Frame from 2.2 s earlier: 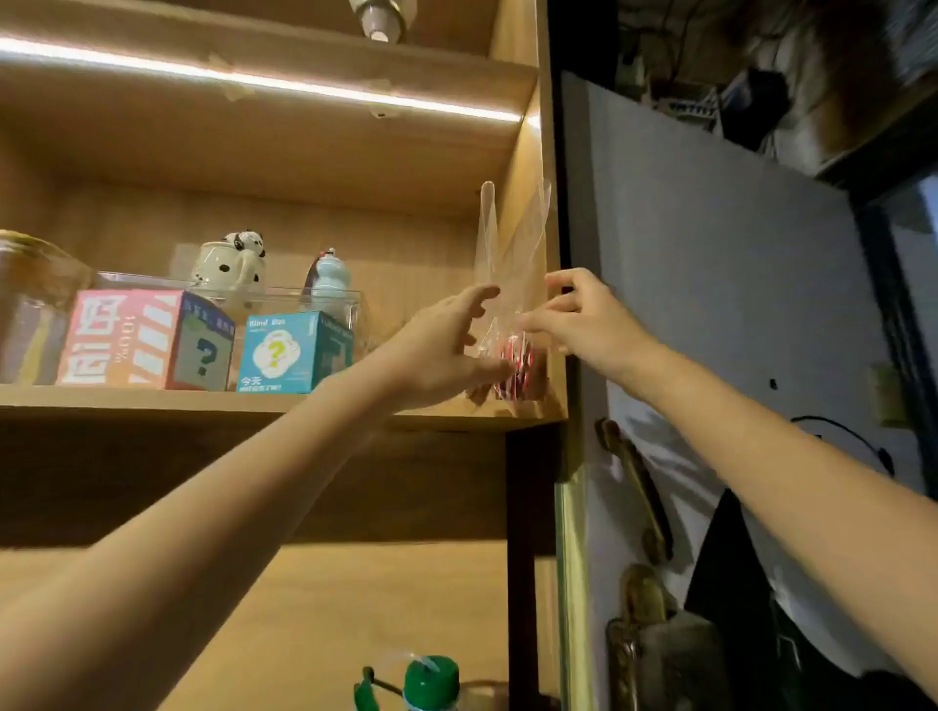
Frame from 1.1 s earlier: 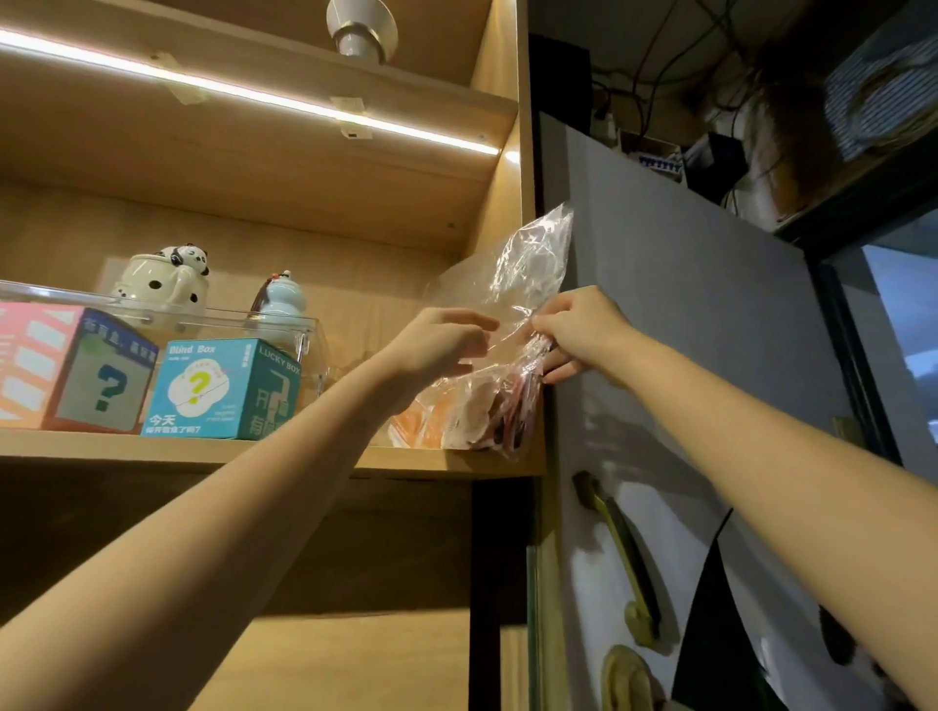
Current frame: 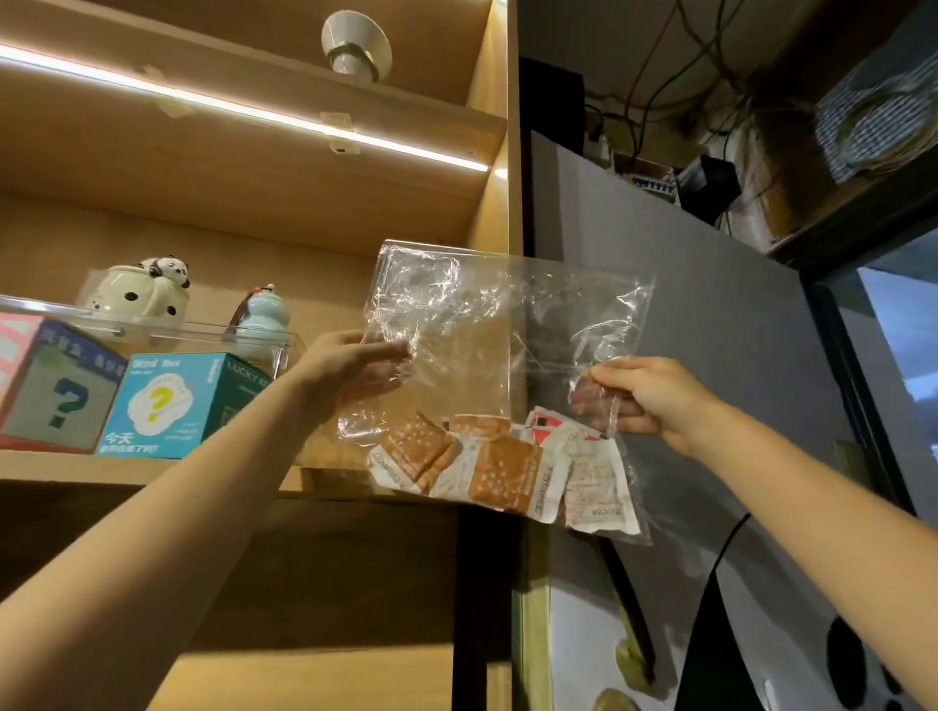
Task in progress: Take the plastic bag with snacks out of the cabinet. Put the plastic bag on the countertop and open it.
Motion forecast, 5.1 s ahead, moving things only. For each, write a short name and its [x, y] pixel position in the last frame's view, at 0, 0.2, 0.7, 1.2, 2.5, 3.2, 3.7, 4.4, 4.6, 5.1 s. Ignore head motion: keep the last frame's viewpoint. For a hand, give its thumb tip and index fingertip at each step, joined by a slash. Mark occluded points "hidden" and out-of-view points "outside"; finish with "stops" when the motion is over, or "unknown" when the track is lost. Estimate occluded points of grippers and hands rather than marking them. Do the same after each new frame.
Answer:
clear plastic bag for brown snack packets: [495, 384] [491, 380] [486, 455] hidden hidden hidden hidden hidden hidden hidden
clear plastic bag with red snack packets: [516, 388] [511, 385] [521, 461] hidden hidden hidden hidden hidden hidden hidden
bunch of brown and white snack packets: [498, 469] [498, 473] [525, 603] hidden hidden hidden hidden hidden hidden hidden
left hand: [406, 351]/[408, 351] [398, 340]/[400, 338] [363, 393]/[365, 399] unknown
right hand: [589, 376]/[583, 375] [591, 369]/[580, 371] [637, 418]/[622, 430] outside unknown

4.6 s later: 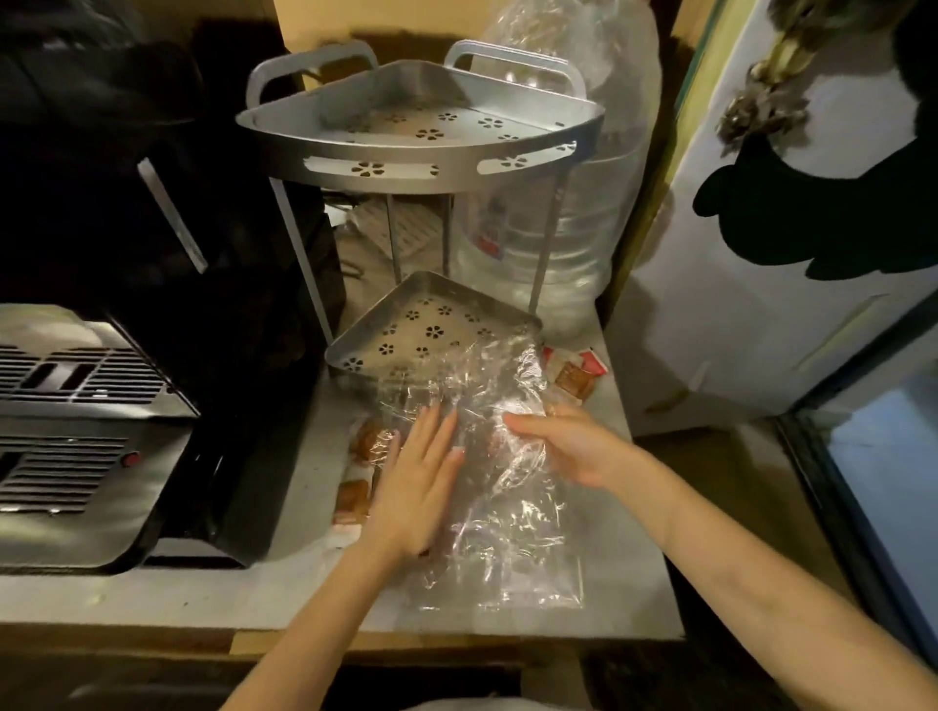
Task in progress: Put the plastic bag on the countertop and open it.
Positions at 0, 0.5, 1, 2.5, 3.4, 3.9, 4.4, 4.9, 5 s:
clear plastic bag for brown snack packets: [457, 484] [482, 508] [494, 508] [489, 496] [471, 507] [510, 515] [507, 505] [479, 519] [476, 509]
clear plastic bag with red snack packets: [469, 491] [494, 519] [498, 522] [490, 507] [481, 510] stops
bunch of brown and white snack packets: [359, 484] [394, 499] [379, 491] [381, 490] [386, 519] [386, 519] [386, 519] [373, 501] [359, 496]
left hand: [454, 450]/[453, 401] [516, 483]/[501, 440] [491, 429]/[482, 398] [500, 426]/[497, 394] [530, 541]/[528, 482] [529, 557]/[528, 492] [524, 543]/[526, 489] [486, 457]/[494, 466] [446, 450]/[459, 434]
right hand: [487, 417]/[507, 413] [539, 475]/[589, 421] [502, 400]/[506, 359] [589, 402]/[592, 399] [535, 496]/[532, 518] [664, 491]/[663, 511] [663, 490]/[672, 477] [521, 398]/[503, 347] [472, 402]/[461, 360]

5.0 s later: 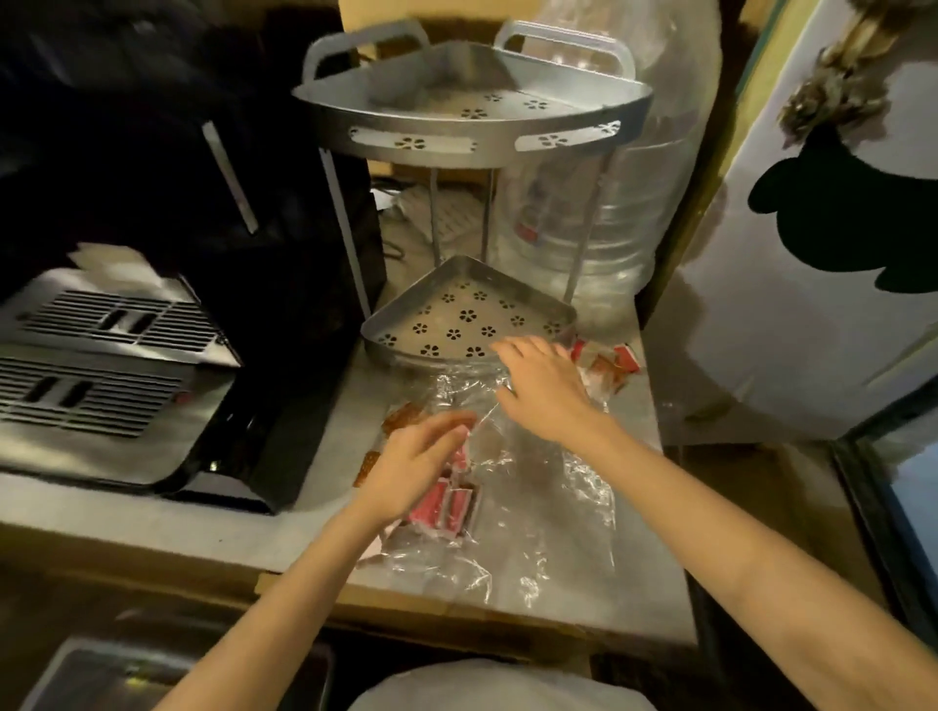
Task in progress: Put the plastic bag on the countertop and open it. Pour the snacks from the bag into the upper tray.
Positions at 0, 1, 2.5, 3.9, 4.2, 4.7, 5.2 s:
clear plastic bag for brown snack packets: [491, 484] [488, 489] [518, 371] outside outside outside outside
bunch of brown and white snack packets: [381, 459] [385, 479] [513, 277] hidden outside outside outside
left hand: [466, 423]/[481, 410] [384, 505]/[367, 497] [471, 285]/[484, 280] unknown
right hand: [497, 382]/[491, 341] [431, 406]/[440, 411] [564, 281]/[550, 277] unknown

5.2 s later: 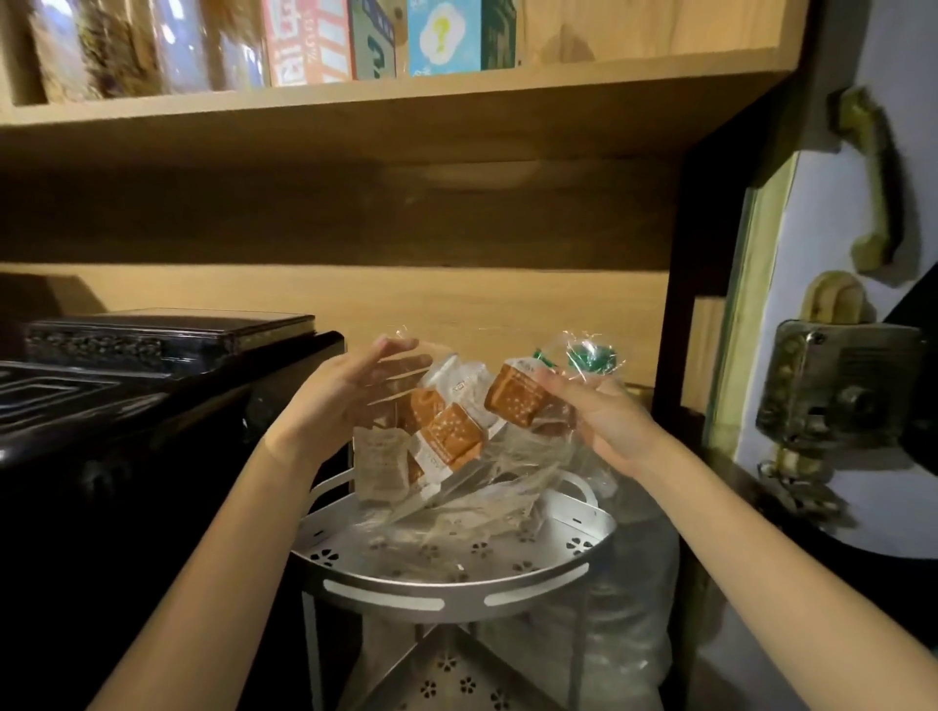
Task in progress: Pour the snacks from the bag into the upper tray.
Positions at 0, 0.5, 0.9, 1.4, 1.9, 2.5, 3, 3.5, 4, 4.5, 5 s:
clear plastic bag for brown snack packets: [472, 447] [469, 441] [470, 438] [465, 433] [461, 445] [485, 405] [489, 414] [487, 420] [483, 375] [495, 317] [523, 318]
bunch of brown and white snack packets: [451, 425] [448, 445] [449, 446] [452, 466] [442, 458] [453, 486] [456, 493] [445, 494] [463, 500] [443, 545] [443, 545]
left hand: [396, 337]/[424, 348] [387, 343]/[417, 356] [376, 335]/[407, 340] [379, 354]/[396, 346] [389, 400]/[405, 400] [393, 339]/[406, 346] [392, 442]/[390, 422] [377, 416]/[385, 413] [374, 360]/[377, 353] [367, 296]/[373, 288] [369, 282]/[391, 266]
right hand: [534, 371]/[518, 384] [547, 398]/[525, 377] [554, 377]/[537, 366] [549, 364]/[534, 355] [555, 415]/[528, 380] [560, 367]/[561, 363] [560, 362]/[559, 364] [568, 454]/[555, 444] [569, 380]/[565, 371] [578, 334]/[575, 327] [633, 321]/[628, 310]

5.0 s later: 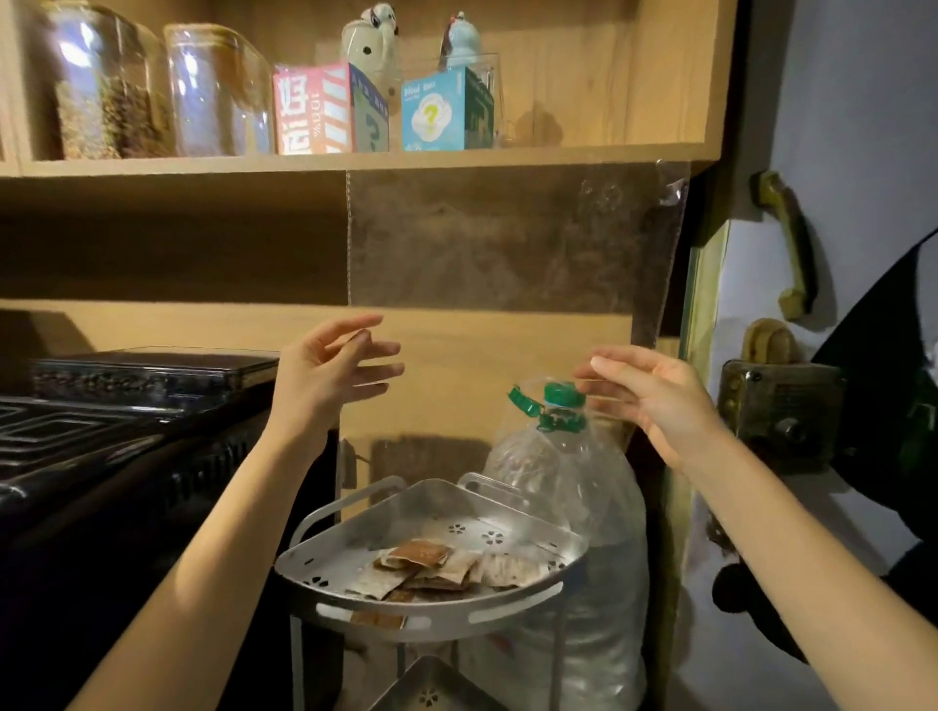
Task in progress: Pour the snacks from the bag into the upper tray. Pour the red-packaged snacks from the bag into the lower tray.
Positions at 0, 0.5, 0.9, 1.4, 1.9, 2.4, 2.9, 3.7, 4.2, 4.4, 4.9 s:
clear plastic bag for brown snack packets: [501, 359] [537, 486] [625, 602] [658, 592] outside outside outside outside outside stops
left hand: [368, 328]/[387, 314] [405, 418]/[395, 370] [494, 493]/[495, 444] [519, 579]/[525, 578] outside outside outside outside outside outside outside
right hand: [594, 363]/[589, 353] [642, 440]/[655, 419] [738, 487]/[726, 449] [825, 505]/[812, 493] [624, 609]/[610, 587] outside outside outside outside outside outside

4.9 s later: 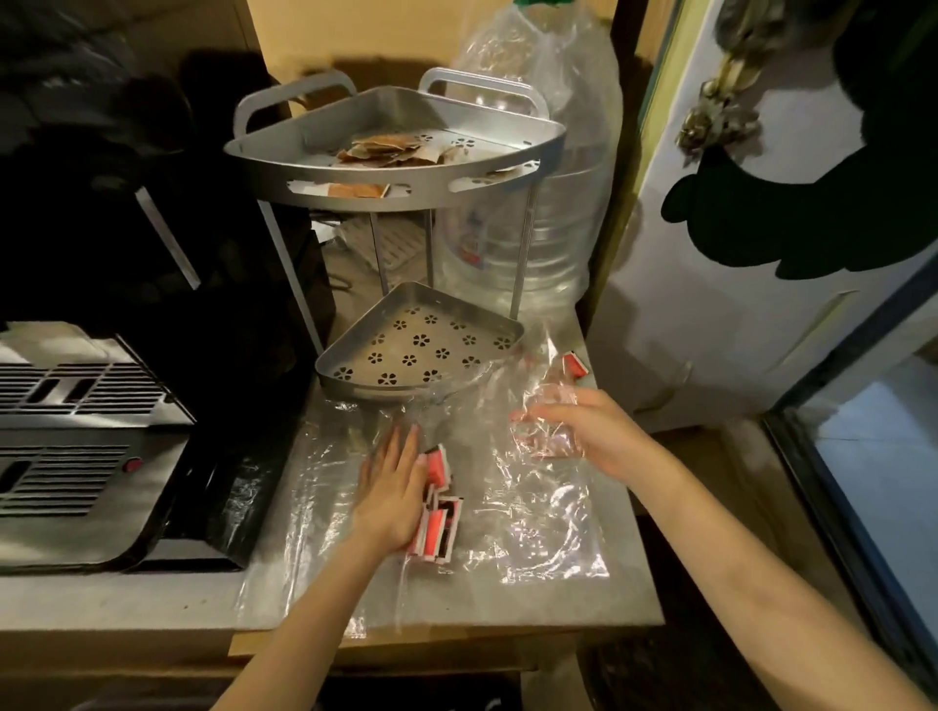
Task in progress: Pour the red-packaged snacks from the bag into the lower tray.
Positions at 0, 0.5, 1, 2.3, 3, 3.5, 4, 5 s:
clear plastic bag with red snack packets: [506, 484] [527, 381] [481, 455] [465, 487] [465, 491] [465, 491] [467, 495] [493, 503]
left hand: [422, 452]/[413, 420] [413, 424]/[416, 420] [411, 450]/[399, 448] [500, 425]/[483, 382] [498, 431]/[486, 392] [502, 439]/[489, 394] [530, 491]/[518, 441] [528, 516]/[524, 466]
right hand: [522, 408]/[521, 399] [497, 345]/[483, 324] [540, 399]/[530, 397] [507, 387]/[505, 366] [519, 393]/[520, 392] [572, 396]/[574, 395] [572, 400]/[572, 396] [627, 464]/[627, 468]

